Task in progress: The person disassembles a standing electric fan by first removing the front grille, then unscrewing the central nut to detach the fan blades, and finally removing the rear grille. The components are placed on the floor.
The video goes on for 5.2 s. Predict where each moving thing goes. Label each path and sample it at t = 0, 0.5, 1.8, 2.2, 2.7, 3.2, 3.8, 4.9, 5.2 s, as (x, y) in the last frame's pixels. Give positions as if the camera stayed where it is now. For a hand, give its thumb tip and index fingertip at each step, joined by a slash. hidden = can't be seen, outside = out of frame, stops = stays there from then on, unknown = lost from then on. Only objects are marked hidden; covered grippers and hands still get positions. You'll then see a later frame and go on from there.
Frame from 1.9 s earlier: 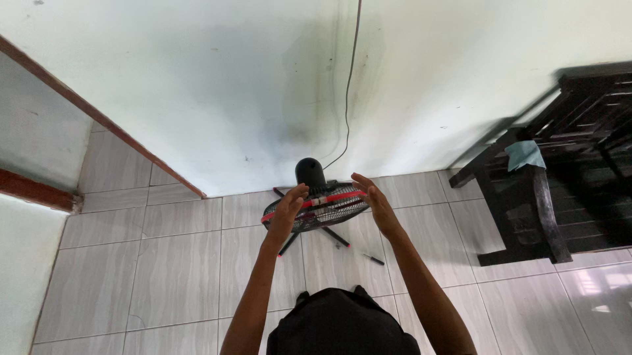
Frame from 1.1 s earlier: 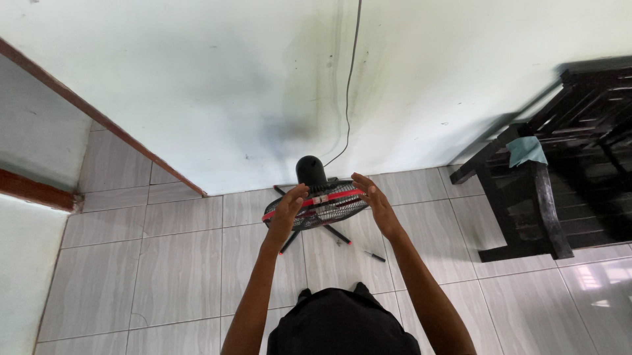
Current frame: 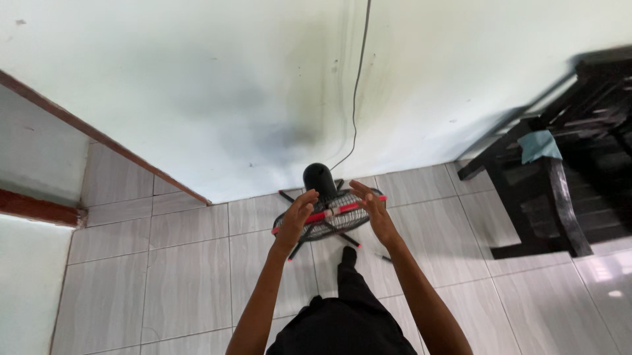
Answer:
grey power cord with plug: (354, 99) (354, 99) (346, 99) (319, 173) (316, 198) (336, 204) (319, 212) stops
black-handled screwdriver: (386, 258) (386, 258) (386, 258) (386, 258) (386, 258) (386, 258) (386, 258) (390, 277) (393, 274)
left hand: (311, 204)/(313, 191) (324, 94)/(325, 83) (338, 104)/(345, 95) (290, 163)/(297, 165) (303, 203)/(295, 192) (327, 204)/(319, 197) (427, 244)/(431, 241) (382, 264)/(382, 263) (381, 262)/(381, 261)
right hand: (369, 194)/(354, 183) (378, 66)/(356, 59) (345, 100)/(345, 103) (336, 186)/(336, 191) (330, 190)/(325, 193) (357, 200)/(354, 196) (436, 243)/(430, 237) (390, 279)/(389, 271) (393, 275)/(391, 270)

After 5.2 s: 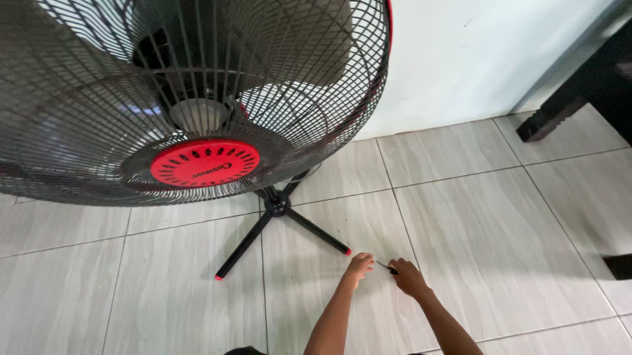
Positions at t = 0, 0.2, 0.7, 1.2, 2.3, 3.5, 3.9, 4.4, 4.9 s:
black-handled screwdriver: (390, 268) (395, 273) hidden hidden hidden outside outside outside outside
left hand: (373, 256)/(373, 256) (377, 264)/(379, 263) (375, 273)/(383, 262) (197, 211)/(220, 195) (29, 71)/(52, 44) (26, 54)/(36, 30) (25, 57)/(27, 27) outside/(20, 6) (20, 49)/(38, 32)
right hand: (391, 273)/(387, 263) (395, 279)/(390, 269) (367, 287)/(364, 261) (121, 195)/(132, 142) (154, 66)/(144, 26) (140, 62)/(127, 33) (133, 59)/(121, 32) (140, 65)/(130, 39) (143, 65)/(130, 36)

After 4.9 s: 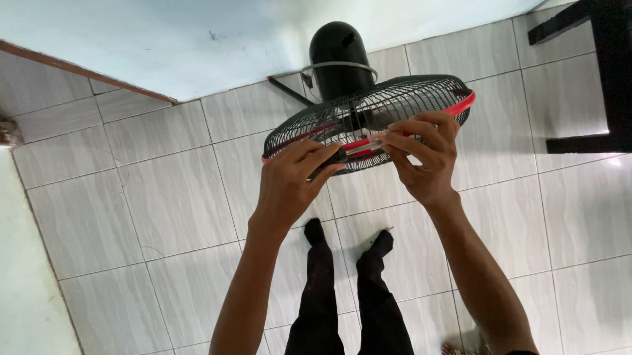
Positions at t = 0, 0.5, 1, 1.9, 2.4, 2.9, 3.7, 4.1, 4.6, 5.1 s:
left hand: (344, 168)/(336, 146) (346, 163)/(337, 156) (345, 164)/(329, 154) (343, 162)/(331, 155) (339, 169)/(331, 154) (338, 165)/(330, 151) (338, 165)/(332, 145) (336, 162)/(330, 148) (336, 159)/(328, 148) (334, 157)/(326, 156)

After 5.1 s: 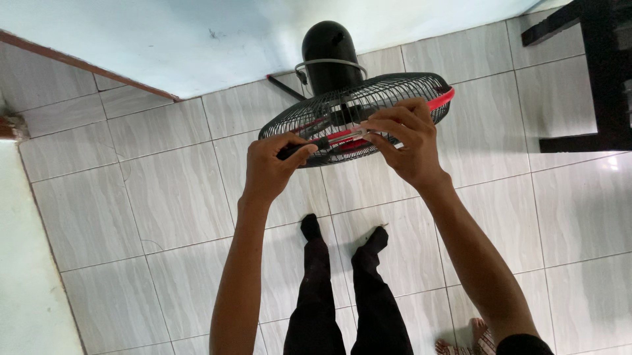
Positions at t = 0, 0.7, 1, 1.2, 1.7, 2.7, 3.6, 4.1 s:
black-handled screwdriver: (321, 143) (322, 143) (322, 142) (322, 143) (322, 144) (323, 144) (310, 159) (340, 176)
left hand: (317, 148)/(310, 147) (322, 152)/(312, 145) (324, 154)/(316, 137) (324, 152)/(313, 144) (328, 160)/(313, 143) (323, 152)/(312, 148) (311, 169)/(302, 158) (343, 182)/(338, 174)

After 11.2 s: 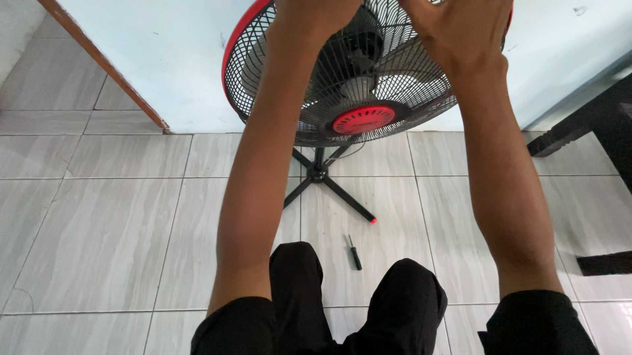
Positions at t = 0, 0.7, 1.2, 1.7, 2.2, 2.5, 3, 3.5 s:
black front fan grille with red cap: (363, 99) (363, 99) (363, 99) (363, 99) (359, 109) (359, 114) (367, 94) (359, 107)

